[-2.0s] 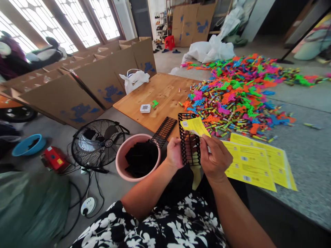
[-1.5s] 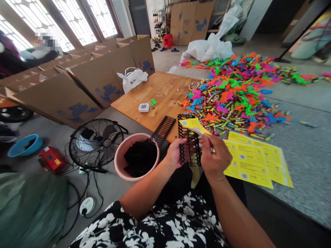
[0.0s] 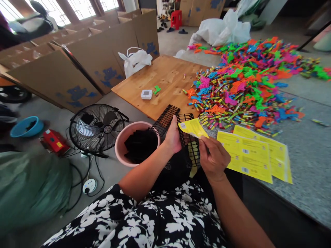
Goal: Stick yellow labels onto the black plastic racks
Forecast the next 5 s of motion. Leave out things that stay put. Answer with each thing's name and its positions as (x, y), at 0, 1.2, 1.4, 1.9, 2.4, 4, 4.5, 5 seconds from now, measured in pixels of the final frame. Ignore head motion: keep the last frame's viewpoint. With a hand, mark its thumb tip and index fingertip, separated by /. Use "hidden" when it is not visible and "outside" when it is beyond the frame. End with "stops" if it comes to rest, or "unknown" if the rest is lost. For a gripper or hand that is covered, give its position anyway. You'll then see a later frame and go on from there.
yellow label: (193, 127) (189, 132) (188, 132) (185, 131) (184, 134) hidden outside outside
yellow label sheet: (245, 156) (245, 156) (245, 156) (245, 156) (245, 156) (245, 156) (245, 156) (235, 151)
left hand: (175, 117)/(193, 121) (176, 114)/(193, 119) (177, 113)/(194, 119) (173, 112)/(190, 116) (175, 114)/(191, 117) (173, 125)/(165, 114) (215, 149)/(209, 141) (218, 161)/(223, 151)
right hand: (201, 142)/(200, 137) (196, 146)/(195, 142) (194, 148)/(192, 142) (195, 144)/(199, 137) (182, 148)/(188, 138) unknown

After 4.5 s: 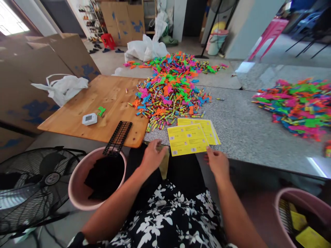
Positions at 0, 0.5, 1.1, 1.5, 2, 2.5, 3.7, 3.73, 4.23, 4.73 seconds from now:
yellow label sheet: (188, 139) (180, 141) (182, 139) (190, 134) (192, 137) (201, 137) (227, 154) (226, 155) (194, 152) (195, 151)
left hand: (167, 146)/(162, 141) (171, 155)/(174, 144) (170, 141)/(170, 140) (170, 135)/(172, 138) (176, 137)/(171, 142) (163, 130)/(170, 126) (184, 145)/(181, 139) (185, 145)/(181, 139) (177, 148)/(177, 144) (179, 147)/(178, 143)
right hand: (208, 148)/(210, 153) (198, 149)/(203, 147) (198, 145)/(198, 147) (206, 142)/(202, 148) (206, 144)/(208, 143) (218, 138)/(222, 139) (188, 144)/(179, 143) (189, 143)/(180, 144) (192, 146)/(191, 145) (190, 146)/(185, 147)

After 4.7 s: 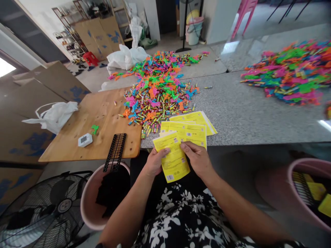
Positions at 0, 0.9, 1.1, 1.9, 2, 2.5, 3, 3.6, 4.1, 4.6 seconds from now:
black plastic rack: (115, 152) (115, 152) (113, 154) (138, 148) (139, 151) (152, 160) (157, 164) (134, 157) (144, 155) (144, 154)
yellow label: hidden (236, 122) (195, 131) (157, 137) (157, 135) (144, 143) (153, 143) (160, 136) (141, 140) (138, 146)
yellow label sheet: (173, 156) (158, 140) (144, 153) stops
left hand: (170, 150)/(171, 145) (159, 132)/(151, 126) (132, 141)/(122, 137) (137, 147)/(138, 144) (139, 148)/(138, 145) (136, 146)/(147, 139) (143, 155)/(162, 150) (126, 151)/(137, 144) (132, 150)/(146, 145) (134, 150)/(149, 143)
right hand: (181, 145)/(177, 147) (227, 122)/(227, 123) (204, 126)/(203, 127) (168, 136)/(168, 132) (168, 136)/(169, 132) (154, 149)/(156, 142) (158, 143)/(160, 141) (169, 141)/(172, 137) (152, 149)/(149, 146) (151, 153)/(147, 151)

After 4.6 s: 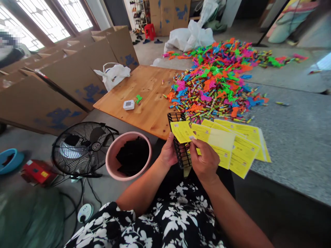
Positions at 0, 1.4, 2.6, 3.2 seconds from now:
black plastic rack: (180, 141) (180, 142) (183, 142) (187, 148)
yellow label: (183, 131) (182, 133) (181, 139) (188, 143)
left hand: (171, 132)/(188, 133) (170, 130)/(187, 131) (175, 134)/(188, 134) (181, 134)/(199, 139)
right hand: (193, 144)/(191, 140) (187, 147)/(184, 141) (179, 147)/(183, 127) (211, 130)/(200, 136)

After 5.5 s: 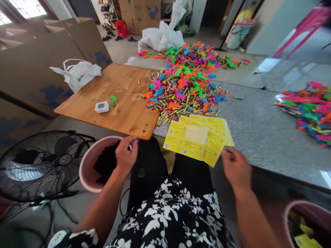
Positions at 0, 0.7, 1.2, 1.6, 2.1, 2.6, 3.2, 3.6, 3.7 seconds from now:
yellow label sheet: (186, 140) (190, 135) (180, 133) (180, 135) (182, 136) (183, 140) stops
left hand: (136, 142)/(136, 138) (189, 130)/(185, 118) (181, 137)/(180, 131) (184, 135)/(180, 129) (183, 135)/(181, 129) (181, 137)/(181, 132) (181, 136)/(179, 127) (182, 138)/(181, 130) (181, 138)/(181, 132)

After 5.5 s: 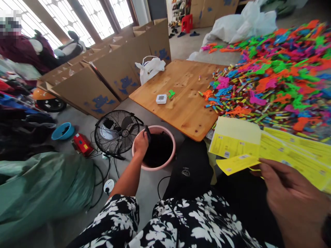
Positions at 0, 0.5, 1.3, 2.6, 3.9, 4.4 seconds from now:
yellow label sheet: (236, 140) (236, 140) (236, 140) (236, 140) (236, 140) (251, 141)
black plastic rack: (147, 134) (205, 143) (228, 144) (224, 154) hidden hidden
yellow label: (238, 163) (215, 137) (219, 140) (215, 151) hidden hidden
left hand: (146, 133)/(145, 131) (185, 136)/(187, 137) (200, 136)/(201, 139) (205, 140)/(204, 142) (153, 152)/(154, 147) (151, 130)/(148, 128)
right hand: (260, 163)/(263, 159) (228, 153)/(230, 148) (229, 154)/(229, 149) (217, 151)/(226, 154) unknown

